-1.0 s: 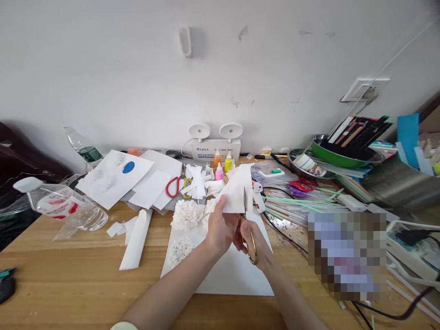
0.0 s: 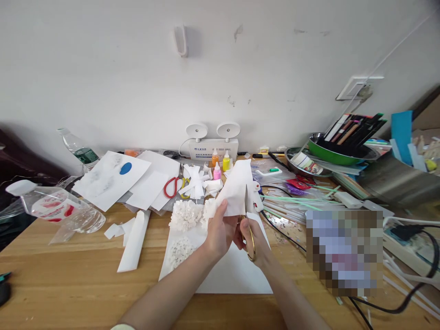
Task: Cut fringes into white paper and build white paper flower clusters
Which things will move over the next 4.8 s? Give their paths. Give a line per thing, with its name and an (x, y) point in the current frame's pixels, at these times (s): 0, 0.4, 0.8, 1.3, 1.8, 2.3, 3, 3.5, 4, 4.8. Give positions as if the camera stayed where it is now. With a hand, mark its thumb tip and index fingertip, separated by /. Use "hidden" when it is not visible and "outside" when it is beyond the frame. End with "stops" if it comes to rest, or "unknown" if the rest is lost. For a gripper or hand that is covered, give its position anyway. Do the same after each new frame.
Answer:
white tissue paper sheet: (236, 188) (236, 187) (234, 187) (229, 186) (215, 191) (211, 191) (215, 194) stops
left hand: (227, 198)/(252, 213) (226, 196)/(250, 200) (225, 196)/(243, 191) (183, 188)/(217, 174) (211, 186)/(210, 174) (205, 182)/(207, 177) (212, 187)/(214, 180) (214, 188)/(217, 182) (212, 185)/(213, 180) (209, 183)/(212, 178)
right hand: (240, 219)/(238, 241) (239, 219)/(239, 243) (238, 218)/(239, 241) (250, 218)/(244, 244) (242, 226)/(243, 250) (234, 226)/(235, 245) (242, 225)/(239, 250) (239, 224)/(241, 248) (238, 221)/(241, 245) (234, 221)/(240, 248)

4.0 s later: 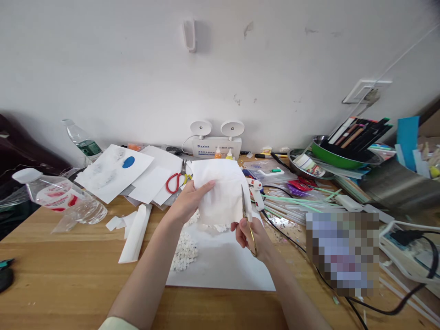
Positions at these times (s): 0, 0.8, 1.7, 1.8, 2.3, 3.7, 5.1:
white tissue paper sheet: (219, 190) (218, 188) (224, 197) (224, 197) (224, 200) (225, 196) (227, 208)
left hand: (216, 181)/(217, 176) (213, 179)/(216, 174) (221, 187)/(220, 184) (222, 187)/(222, 184) (221, 188)/(220, 186) (213, 177)/(219, 177) (226, 191)/(228, 188)

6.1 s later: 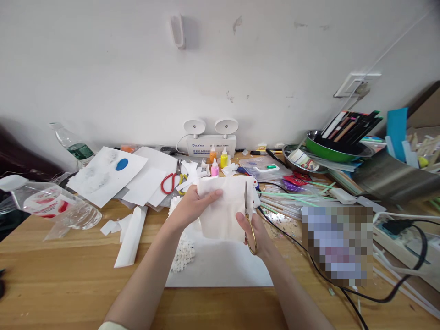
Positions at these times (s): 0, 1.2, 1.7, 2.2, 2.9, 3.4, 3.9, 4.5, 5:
gold-handled scissors: (248, 219) (248, 219) (248, 218) (246, 216) (248, 219) (248, 218) (248, 215) (244, 239) (244, 238)
white tissue paper sheet: (223, 208) (224, 208) (223, 208) (222, 207) (223, 210) (223, 211) (222, 210) (221, 220) (219, 220)
left hand: (221, 193)/(222, 193) (223, 193)/(223, 195) (222, 192)/(222, 195) (221, 191)/(219, 194) (225, 196)/(225, 196) (225, 198)/(225, 197) (224, 197)/(224, 196) (220, 204)/(227, 194) (221, 203)/(229, 206)
right hand: (234, 213)/(228, 216) (234, 216)/(229, 221) (236, 214)/(237, 229) (236, 214)/(242, 233) (237, 216)/(230, 221) (238, 213)/(230, 221) (237, 212)/(239, 231) (227, 227)/(233, 243) (224, 234)/(224, 237)

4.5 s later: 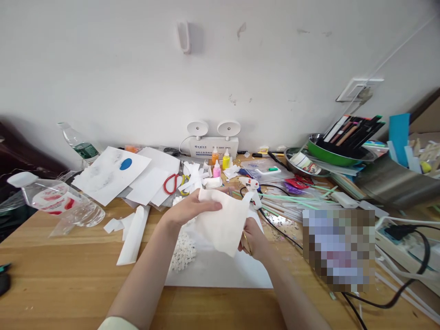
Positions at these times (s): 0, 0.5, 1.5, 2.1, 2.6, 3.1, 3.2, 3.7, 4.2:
gold-handled scissors: (245, 240) (245, 239) (231, 243) (252, 220) (267, 216) (269, 215) (271, 214) (238, 228) (231, 230)
white tissue paper sheet: (223, 220) (221, 220) (190, 199) (187, 173) (225, 219) (225, 218) (225, 215) (206, 177) (208, 175)
left hand: (222, 204)/(229, 194) (223, 203)/(231, 207) (186, 176)/(201, 177) (185, 159)/(188, 160) (219, 220)/(230, 217) (223, 230)/(224, 215) (217, 220)/(222, 209) (196, 183)/(202, 171) (202, 181)/(212, 170)
right hand: (228, 228)/(234, 243) (225, 234)/(225, 237) (224, 264)/(234, 263) (242, 223)/(233, 228) (241, 211)/(238, 213) (243, 208)/(242, 215) (248, 206)/(243, 212) (216, 234)/(219, 234) (217, 235)/(218, 239)

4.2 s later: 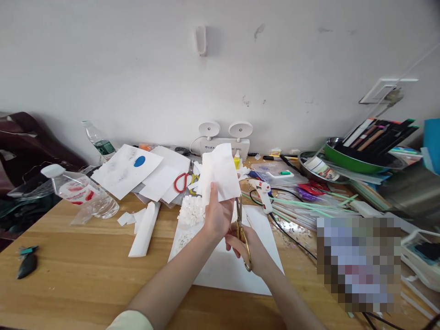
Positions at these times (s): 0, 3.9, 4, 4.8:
gold-handled scissors: (241, 231) (249, 228) stops
white tissue paper sheet: (220, 174) hidden (234, 186) (234, 185)
right hand: (226, 235)/(227, 239) (237, 219)/(242, 246) stops

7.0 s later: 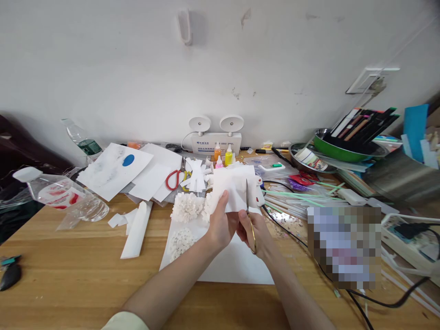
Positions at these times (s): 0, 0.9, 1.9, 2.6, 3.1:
white tissue paper sheet: (234, 189) (235, 187) (222, 188) (227, 197) (227, 196)
left hand: (226, 188)/(259, 219) (216, 189)/(242, 189) (217, 176)/(220, 174) (225, 183)/(229, 184) (227, 185)/(231, 183)
right hand: (238, 209)/(242, 237) (245, 211)/(239, 232) (241, 219)/(239, 239) (244, 216)/(237, 232) (243, 214)/(238, 232)

